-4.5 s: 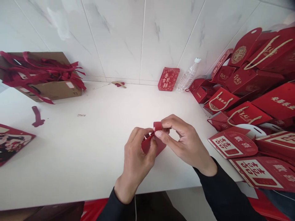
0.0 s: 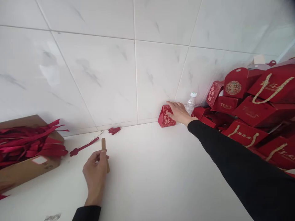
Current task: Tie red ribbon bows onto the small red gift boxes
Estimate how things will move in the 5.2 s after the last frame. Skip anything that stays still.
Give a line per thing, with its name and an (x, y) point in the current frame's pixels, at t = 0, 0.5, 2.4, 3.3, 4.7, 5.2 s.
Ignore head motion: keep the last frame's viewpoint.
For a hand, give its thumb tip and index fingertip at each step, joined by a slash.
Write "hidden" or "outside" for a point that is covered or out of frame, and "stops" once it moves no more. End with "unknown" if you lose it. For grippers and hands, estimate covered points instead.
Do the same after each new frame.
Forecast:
patterned red gift box with gold characters: (167, 116) (182, 199) outside outside outside outside
tan strap: (105, 153) (106, 192) hidden hidden hidden hidden
left hand: (105, 152)/(107, 154) (105, 183)/(112, 184) unknown
right hand: (165, 111)/(164, 104) (180, 181)/(177, 178) unknown

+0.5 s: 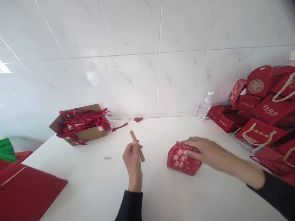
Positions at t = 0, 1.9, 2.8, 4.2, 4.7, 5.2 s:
patterned red gift box with gold characters: (184, 159) (195, 177) (195, 177) (206, 190) (203, 196) (205, 202)
tan strap: (137, 146) outside outside outside outside (226, 209)
left hand: (137, 141)/(140, 144) outside outside (205, 200)/(207, 189) (209, 209)/(211, 206) (218, 217)/outside

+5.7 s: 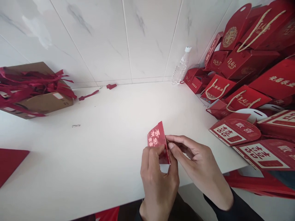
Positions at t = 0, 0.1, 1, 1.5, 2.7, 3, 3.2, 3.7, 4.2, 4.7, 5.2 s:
patterned red gift box with gold characters: (158, 142) (159, 143) (160, 144) (163, 144) (167, 148) (167, 148) (163, 150) (168, 148) (167, 148) (162, 151) (162, 151)
tan strap: hidden hidden hidden hidden (174, 143) (179, 133) (175, 137) (182, 130) (185, 145) (176, 139) (177, 140)
left hand: (168, 151)/(169, 150) (172, 157)/(170, 147) (175, 158)/(160, 136) (160, 153)/(165, 146) (165, 155)/(172, 148) (164, 151)/(169, 146) (165, 151)/(169, 145) (164, 149)/(167, 144) (164, 149)/(167, 145) (163, 150)/(168, 144) (164, 150)/(169, 144)
right hand: (170, 143)/(163, 138) (170, 142)/(164, 137) (170, 145)/(163, 136) (179, 133)/(171, 131) (181, 143)/(169, 143) (185, 137)/(183, 140) (176, 150)/(175, 152) (194, 138)/(191, 138) (185, 145)/(186, 157) (174, 145)/(175, 146) (172, 147)/(174, 146)

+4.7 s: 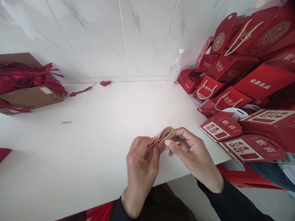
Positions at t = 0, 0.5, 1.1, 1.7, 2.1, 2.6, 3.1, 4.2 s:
patterned red gift box with gold characters: (154, 146) (154, 147) (155, 146) (154, 147) (154, 146) (154, 146) (155, 145) (160, 143)

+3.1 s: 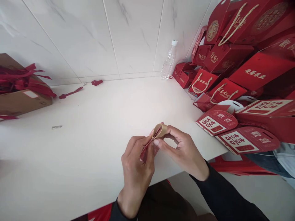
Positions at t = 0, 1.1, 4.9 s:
tan strap: (160, 130) (156, 135) hidden
right hand: (155, 139)/(156, 140) (163, 135)/(160, 138) (163, 116)/(160, 115)

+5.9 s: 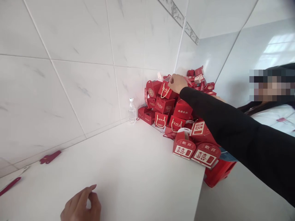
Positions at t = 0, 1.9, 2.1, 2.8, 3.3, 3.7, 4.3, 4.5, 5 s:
small red gift box with rope handles: hidden (129, 162) (123, 212) (124, 218) outside outside outside outside outside
long red ribbon: hidden hidden hidden hidden hidden outside (180, 218) (177, 214) outside
left hand: (89, 192)/(95, 187) outside outside unknown
right hand: (166, 84)/(169, 82) (127, 167)/(131, 146) outside/(126, 193) unknown

